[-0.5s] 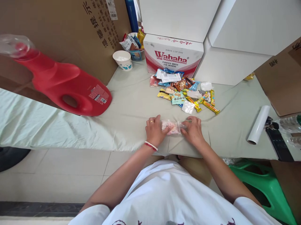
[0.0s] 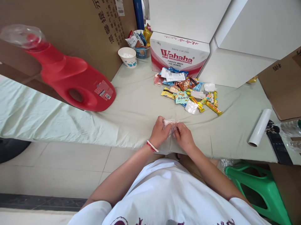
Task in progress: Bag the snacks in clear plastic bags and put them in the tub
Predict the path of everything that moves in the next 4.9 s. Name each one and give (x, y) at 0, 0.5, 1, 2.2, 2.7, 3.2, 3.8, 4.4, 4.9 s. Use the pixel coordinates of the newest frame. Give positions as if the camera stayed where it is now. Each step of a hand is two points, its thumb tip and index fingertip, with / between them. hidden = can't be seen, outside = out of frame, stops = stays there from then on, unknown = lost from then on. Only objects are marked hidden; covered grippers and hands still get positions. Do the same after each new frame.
pink snack packet in clear plastic: (170, 126) (175, 123) (180, 121) hidden hidden hidden hidden (254, 79) (254, 79)
clear plastic bag: (198, 94) (198, 94) (198, 94) (198, 94) (198, 94) (198, 94) (200, 97) (178, 128) (178, 130)
left hand: (170, 125)/(166, 123) (173, 127)/(174, 122) (167, 124)/(164, 118) unknown
right hand: (176, 130)/(173, 130) (180, 127)/(176, 127) (181, 125)/(183, 118) unknown

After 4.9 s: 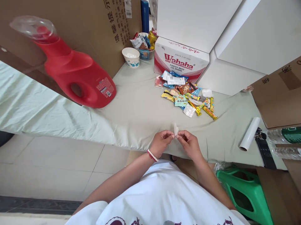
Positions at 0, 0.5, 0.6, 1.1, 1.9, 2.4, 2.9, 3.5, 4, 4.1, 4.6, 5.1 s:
clear plastic bag: (176, 131) (178, 135) (179, 135) (178, 139) (176, 127) (171, 131) (176, 130) (173, 138) (177, 134) (177, 134) (175, 139) (178, 134)
left hand: (176, 135)/(173, 135) (177, 134)/(175, 138) (175, 133)/(173, 137) (173, 133)/(168, 139) (160, 127)/(159, 132) (152, 111)/(151, 110) (179, 136)/(176, 139) (170, 132)/(167, 136) (167, 134)/(166, 137) (167, 133)/(166, 136) (172, 130)/(173, 138) (161, 126)/(159, 129)
right hand: (178, 135)/(177, 136) (181, 135)/(182, 139) (185, 134)/(186, 138) (185, 135)/(186, 133) (189, 133)/(189, 134) (184, 140)/(185, 140) (179, 145)/(180, 146) (186, 134)/(185, 139) (188, 132)/(188, 136) (190, 133)/(191, 137) (186, 137)/(186, 141) (199, 136)/(201, 138)

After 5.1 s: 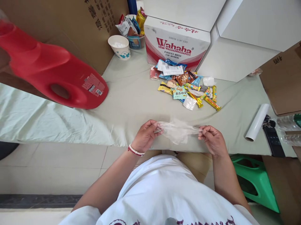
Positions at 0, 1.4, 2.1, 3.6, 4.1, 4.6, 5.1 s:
clear plastic bag: (178, 131) (173, 125) (175, 122) (176, 129) stops
brown cookie packet: (183, 79) (183, 79) (183, 79) (190, 89) (173, 124) (174, 126) (177, 126)
left hand: (158, 123)/(157, 126) (156, 126)/(157, 126) (160, 132)/(159, 117) (158, 134)/(157, 120) unknown
right hand: (202, 130)/(203, 133) (187, 107)/(189, 109) (187, 147)/(182, 136) (188, 97)/(187, 84) (173, 129)/(169, 118) (176, 132)/(170, 120) (192, 150)/(186, 145)

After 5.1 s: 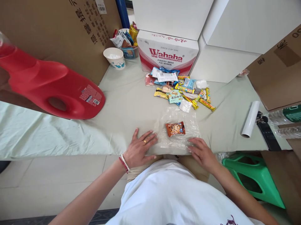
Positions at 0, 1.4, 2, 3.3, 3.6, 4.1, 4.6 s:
clear plastic bag: (176, 131) (171, 121) (174, 126) (163, 119) (163, 123) (178, 132) (177, 130)
brown cookie packet: (175, 129) (171, 128) (178, 131) (170, 126) (169, 126) (174, 129) (172, 126)
left hand: (155, 153)/(159, 140) (151, 129)/(156, 123) (175, 130)/(178, 126) (159, 121)/(155, 118) (161, 117)/(155, 116) (175, 125)/(177, 118) (176, 130)/(169, 119)
right hand: (192, 151)/(186, 147) (172, 129)/(165, 126) (180, 114)/(180, 113) (171, 134)/(165, 125) (170, 134)/(165, 127) (182, 132)/(177, 128) (185, 131)/(184, 131)

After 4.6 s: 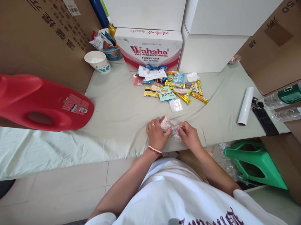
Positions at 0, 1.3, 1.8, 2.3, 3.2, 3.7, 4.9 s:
clear plastic bag: (170, 128) (232, 76) hidden hidden hidden hidden hidden
brown cookie packet: (165, 124) (232, 76) hidden hidden hidden hidden hidden
clear plastic bag: (175, 105) (175, 105) (175, 105) (175, 105) (169, 123) (169, 126) (164, 130)
right hand: (178, 128)/(177, 128) (237, 76)/(239, 74) unknown

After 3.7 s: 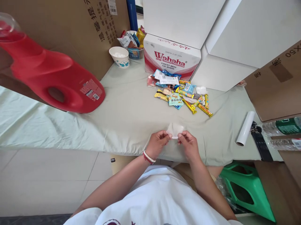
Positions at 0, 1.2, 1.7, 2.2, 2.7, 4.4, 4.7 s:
clear plastic bag: (175, 130) (170, 133) (170, 124) (167, 128) (173, 125) (168, 129) (165, 132)
left hand: (173, 135)/(170, 139) (165, 133)/(162, 134) (150, 124)/(146, 125) (158, 129)/(154, 131) (153, 123)/(152, 127) unknown
right hand: (179, 135)/(179, 137) (177, 133)/(177, 134) (193, 132)/(195, 132) (172, 123)/(171, 118) (160, 127)/(155, 127) (166, 128)/(168, 128) (169, 127)/(168, 128)

